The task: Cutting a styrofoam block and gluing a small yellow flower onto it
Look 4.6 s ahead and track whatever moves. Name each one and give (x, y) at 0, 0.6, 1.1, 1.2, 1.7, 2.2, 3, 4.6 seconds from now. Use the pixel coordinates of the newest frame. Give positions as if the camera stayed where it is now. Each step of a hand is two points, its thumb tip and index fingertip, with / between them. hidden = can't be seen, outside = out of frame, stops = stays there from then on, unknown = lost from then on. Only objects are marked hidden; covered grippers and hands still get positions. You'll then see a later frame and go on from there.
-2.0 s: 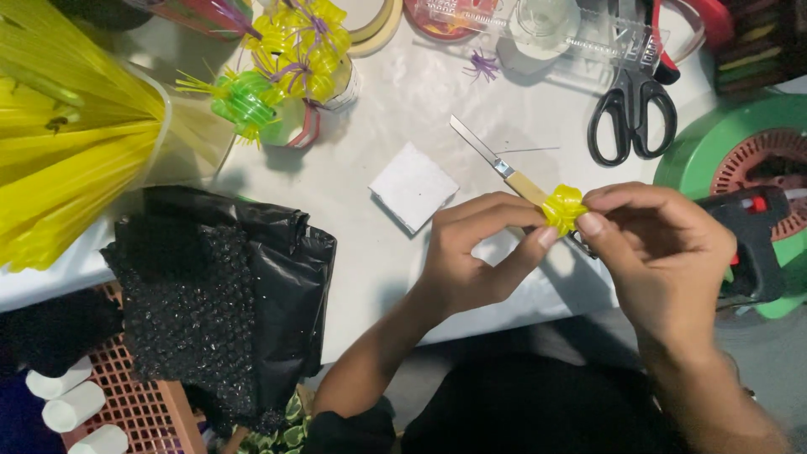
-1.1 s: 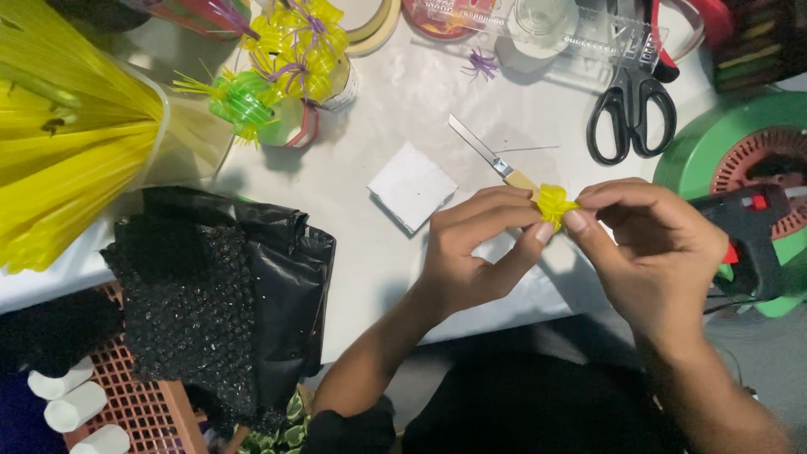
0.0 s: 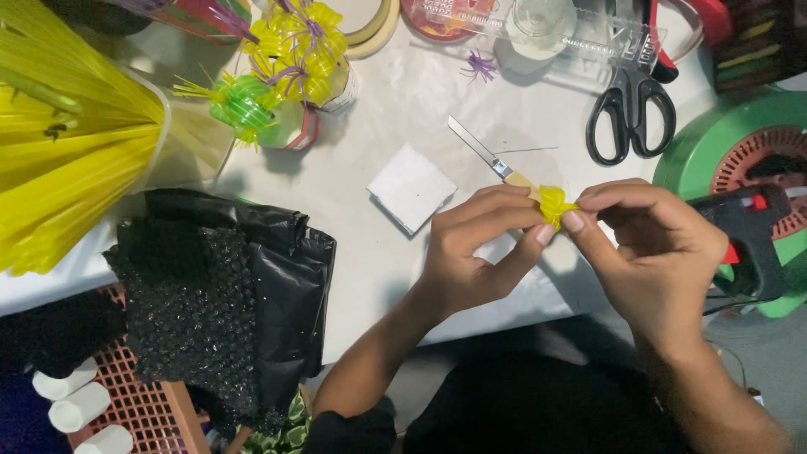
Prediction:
small yellow plastic flower: (554, 206) (556, 205) (555, 202) (555, 202) (551, 205) (551, 196) (567, 209) (442, 134)
left hand: (548, 226)/(555, 220) (548, 228)/(554, 223) (549, 225)/(554, 226) (548, 225)/(552, 224) (550, 226)/(551, 223) (541, 222)/(524, 212) (549, 228)/(524, 215) (437, 157)/(415, 158)
right hand: (566, 215)/(587, 205) (573, 213)/(589, 205) (564, 207)/(588, 209) (566, 207)/(587, 208) (567, 209)/(584, 202) (566, 203)/(586, 202) (631, 204)/(621, 184) (663, 265)/(671, 225)

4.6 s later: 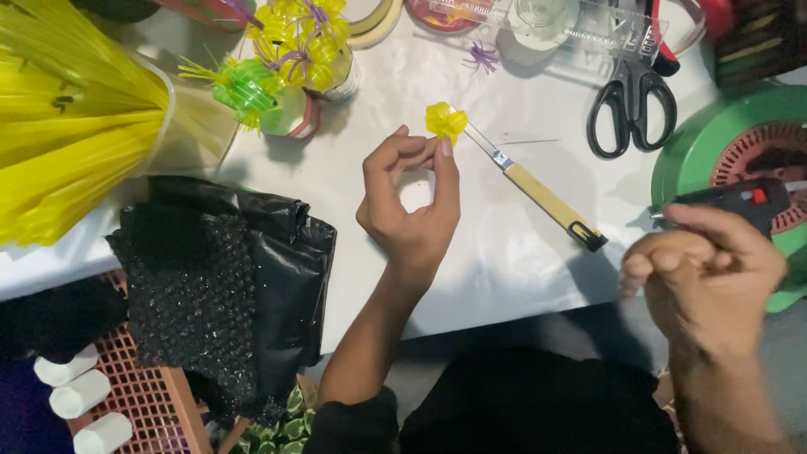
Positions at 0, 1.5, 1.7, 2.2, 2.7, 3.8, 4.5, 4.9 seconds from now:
small yellow plastic flower: (445, 121) (465, 128) (466, 128) (466, 128) (469, 129) (468, 129) (514, 201) (499, 210)
left hand: (440, 144)/(418, 145) (457, 150)/(438, 150) (457, 150)/(434, 147) (459, 151)/(439, 148) (460, 151)/(440, 148) (461, 152)/(441, 148) (490, 212)/(500, 221) (482, 193)/(494, 183)
right hand: (664, 256)/(673, 217) (610, 260)/(601, 280) (626, 255)/(628, 296) (590, 256)/(568, 264) (604, 239)/(609, 273) (614, 257)/(580, 225) (680, 265)/(621, 234) (674, 237)/(626, 213)

